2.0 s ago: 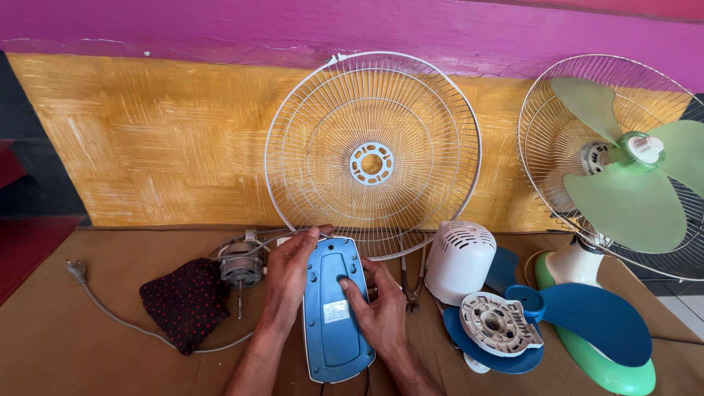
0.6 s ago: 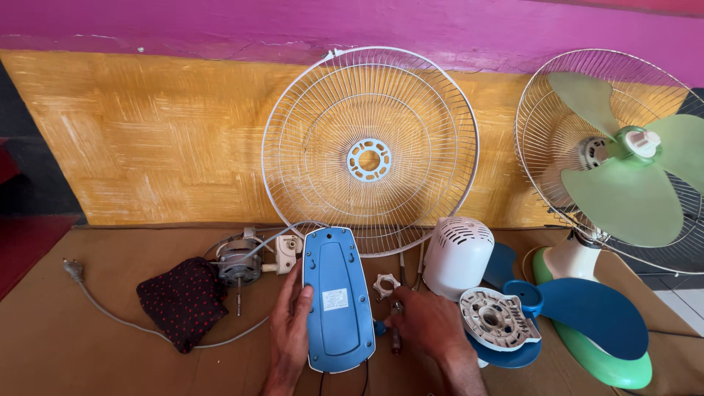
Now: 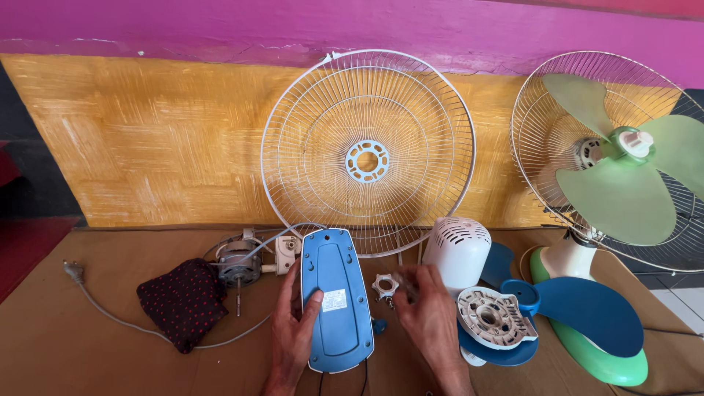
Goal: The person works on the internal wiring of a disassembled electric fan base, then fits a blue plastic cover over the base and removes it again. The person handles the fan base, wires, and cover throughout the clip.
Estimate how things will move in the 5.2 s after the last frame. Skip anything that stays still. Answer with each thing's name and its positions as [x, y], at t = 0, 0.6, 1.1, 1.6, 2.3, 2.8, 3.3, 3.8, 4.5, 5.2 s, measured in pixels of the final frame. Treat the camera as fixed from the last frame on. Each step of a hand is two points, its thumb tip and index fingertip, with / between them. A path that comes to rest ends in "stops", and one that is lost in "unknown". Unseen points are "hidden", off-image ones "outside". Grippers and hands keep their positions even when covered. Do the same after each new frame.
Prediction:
white fan base housing: [333, 304] [334, 303] [332, 305] [320, 308] [329, 299] [336, 302] [334, 304] [319, 302] [303, 304] [348, 288]
blue plastic base cover: [336, 300] [336, 300] [339, 302] [343, 300] [362, 284] [367, 286] [373, 317] [379, 352] stops
screwdriver: [405, 286] [378, 271] [380, 268] [383, 282] [388, 304] [384, 294] [383, 276] [386, 277] [418, 284] [403, 289]
left hand: [319, 294]/[298, 262] [321, 294]/[300, 261] [300, 289]/[300, 263] [318, 295]/[295, 261] [316, 295]/[293, 260] [313, 294]/[296, 261] [312, 296]/[296, 262] [292, 297]/[276, 265] [273, 299]/[263, 266] [348, 317]/[311, 262]
right hand: [400, 290]/[401, 271] [390, 287]/[377, 264] [388, 278]/[372, 260] [397, 287]/[392, 266] [379, 317]/[385, 303] [381, 301]/[386, 283] [365, 273]/[371, 263] [370, 279]/[383, 274] [406, 282]/[411, 287] [386, 286]/[396, 276]

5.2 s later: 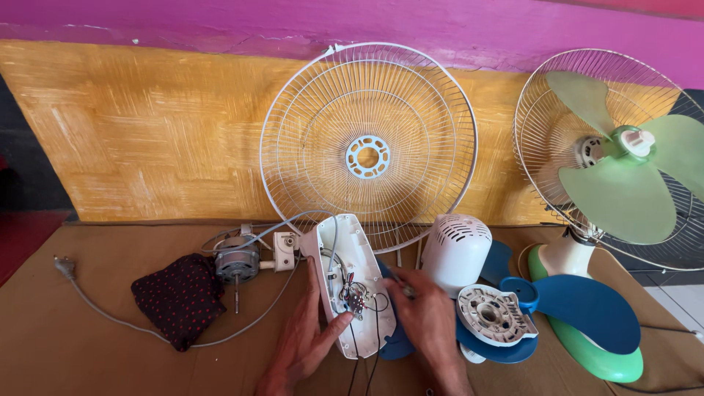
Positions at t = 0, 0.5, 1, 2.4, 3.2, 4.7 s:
white fan base housing: [349, 286] [335, 291] [334, 288] [335, 299] [337, 299] [342, 304]
screwdriver: [404, 287] [369, 300] [368, 300] [356, 263] [361, 264] [363, 267]
grey motor cable: [288, 220] [288, 220] [288, 220] [287, 214] [295, 227] [318, 237]
left hand: [348, 314]/[311, 259] [313, 312]/[302, 258] [315, 310]/[298, 256] [306, 216]/[305, 227] [308, 220]/[302, 216] [321, 243]/[316, 224]
right hand: [387, 284]/[397, 274] [356, 306]/[368, 284] [357, 303]/[366, 280] [351, 261]/[350, 247] [355, 262]/[358, 249] [357, 265]/[361, 251]

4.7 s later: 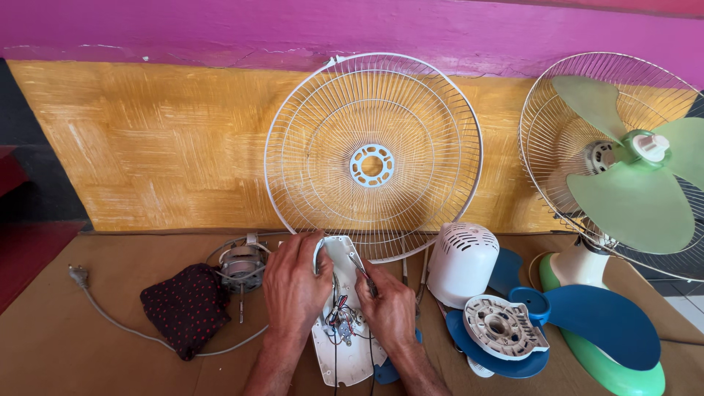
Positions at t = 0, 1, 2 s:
grey motor cable: [317, 247] [305, 247] [292, 241]
left hand: [323, 253]/[317, 234] [320, 248]/[314, 231] [312, 288]/[295, 258]
right hand: [359, 275]/[364, 260] [357, 277]/[359, 262] [386, 300]/[398, 295]

